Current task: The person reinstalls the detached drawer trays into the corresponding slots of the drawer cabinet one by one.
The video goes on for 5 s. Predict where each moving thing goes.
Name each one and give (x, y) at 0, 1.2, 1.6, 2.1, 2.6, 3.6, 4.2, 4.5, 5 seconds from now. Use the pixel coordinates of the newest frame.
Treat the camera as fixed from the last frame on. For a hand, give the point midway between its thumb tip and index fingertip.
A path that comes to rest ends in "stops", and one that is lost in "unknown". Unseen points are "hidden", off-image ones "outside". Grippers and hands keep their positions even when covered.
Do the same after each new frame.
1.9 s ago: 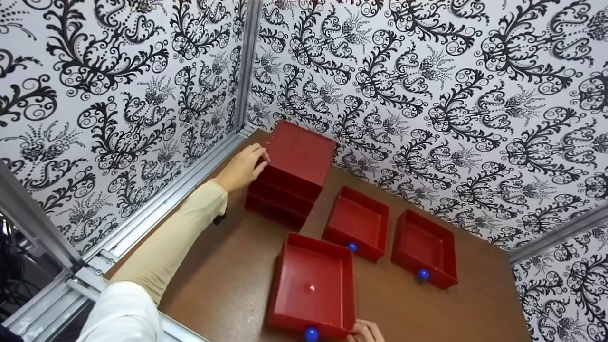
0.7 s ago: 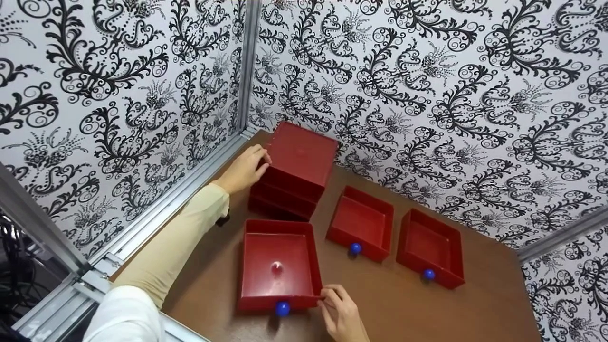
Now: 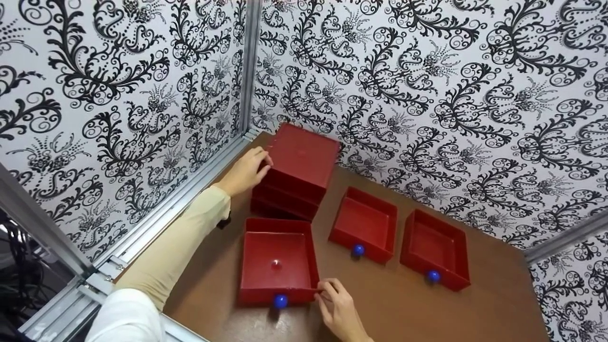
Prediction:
red drawer tray with blue knob: (277, 263) (274, 253) (272, 248) (272, 242) (272, 236) (271, 230) (271, 229) (272, 227) (276, 223)
right hand: (318, 295) (309, 282) (305, 276) (302, 268) (299, 258) (301, 252) (303, 248) (304, 246) (306, 240)

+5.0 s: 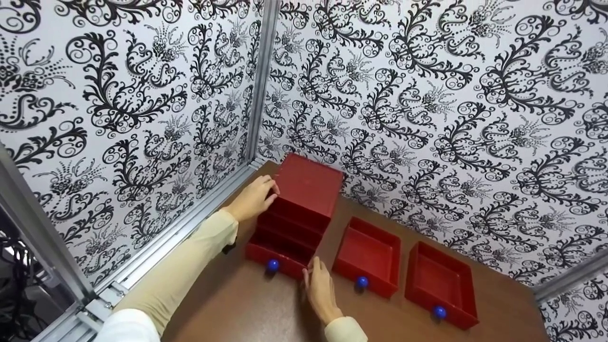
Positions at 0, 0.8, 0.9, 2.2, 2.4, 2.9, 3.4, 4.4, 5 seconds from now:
red drawer tray with blue knob: (280, 251) (283, 245) (283, 244) (285, 238) stops
right hand: (309, 269) (317, 258) (317, 257) (317, 254) (317, 254) (336, 263) (376, 276) (394, 290) (395, 289)

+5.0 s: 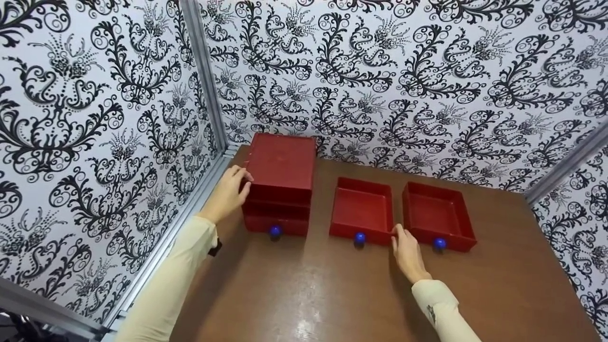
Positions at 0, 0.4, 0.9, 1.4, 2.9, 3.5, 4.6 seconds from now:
red drawer tray with blue knob: (362, 211) (362, 211) (362, 211) (361, 211) (364, 215) (368, 216) (369, 226)
right hand: (394, 237) (394, 237) (394, 237) (394, 238) (395, 243) (399, 246) (406, 260)

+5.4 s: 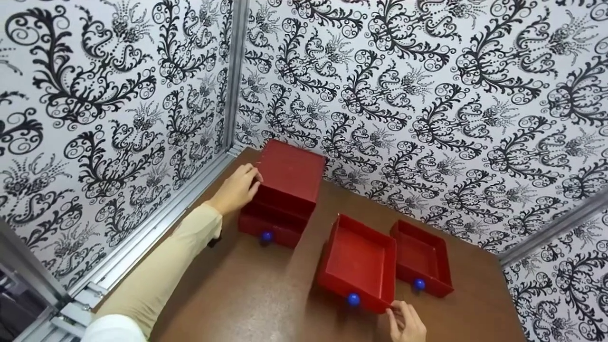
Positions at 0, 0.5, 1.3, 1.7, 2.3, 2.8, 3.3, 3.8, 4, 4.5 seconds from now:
red drawer tray with blue knob: (359, 263) (353, 273) (336, 280) (326, 284) (312, 281) (301, 277) (290, 275) (278, 271) (276, 268) (272, 262)
right hand: (392, 310) (388, 323) unknown

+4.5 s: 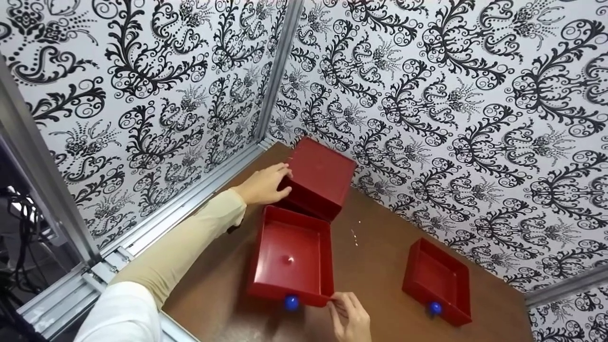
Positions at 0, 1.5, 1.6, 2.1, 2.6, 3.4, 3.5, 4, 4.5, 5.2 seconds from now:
red drawer tray with blue knob: (292, 257) (286, 248) (287, 247) (286, 244) (284, 243) (284, 239) (284, 238) (285, 233) (285, 229) (287, 227)
right hand: (332, 304) (320, 290) (320, 288) (318, 285) (317, 282) (313, 277) (312, 275) (310, 269) (310, 264) (315, 257)

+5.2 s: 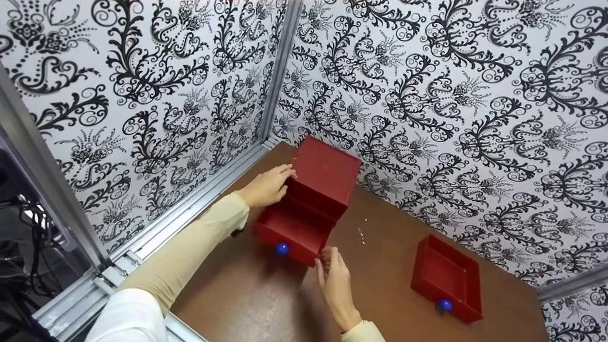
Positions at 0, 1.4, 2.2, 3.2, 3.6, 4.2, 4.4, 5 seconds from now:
red drawer tray with blue knob: (293, 228) (297, 225) (300, 221) (303, 217) (303, 216) (304, 214) stops
right hand: (321, 257) (327, 251) (330, 245) (335, 238) (335, 235) (335, 232) stops

